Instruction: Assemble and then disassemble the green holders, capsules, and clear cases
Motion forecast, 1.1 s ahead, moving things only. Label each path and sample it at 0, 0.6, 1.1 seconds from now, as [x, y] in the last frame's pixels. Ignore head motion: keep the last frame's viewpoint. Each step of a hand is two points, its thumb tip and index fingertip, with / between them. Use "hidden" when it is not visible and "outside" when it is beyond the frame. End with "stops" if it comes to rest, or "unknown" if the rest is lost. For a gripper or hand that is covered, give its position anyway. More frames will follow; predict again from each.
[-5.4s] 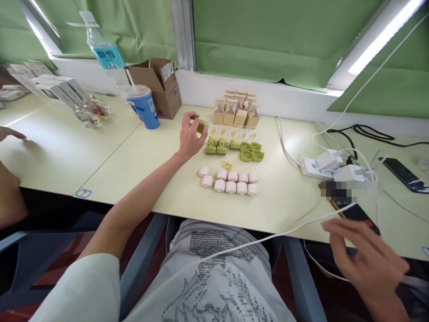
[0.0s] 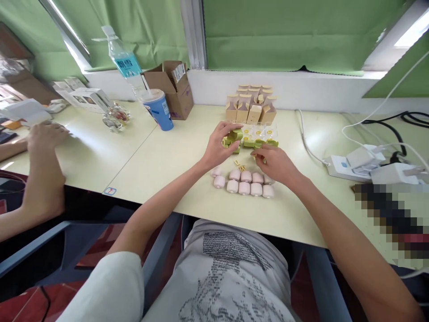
green plastic holder: [235, 135] [243, 146] [249, 152]
small yellow clip: hidden [249, 162] [254, 153]
left hand: [238, 143]/[243, 129] [239, 153]/[247, 139] [249, 161]/[255, 143]

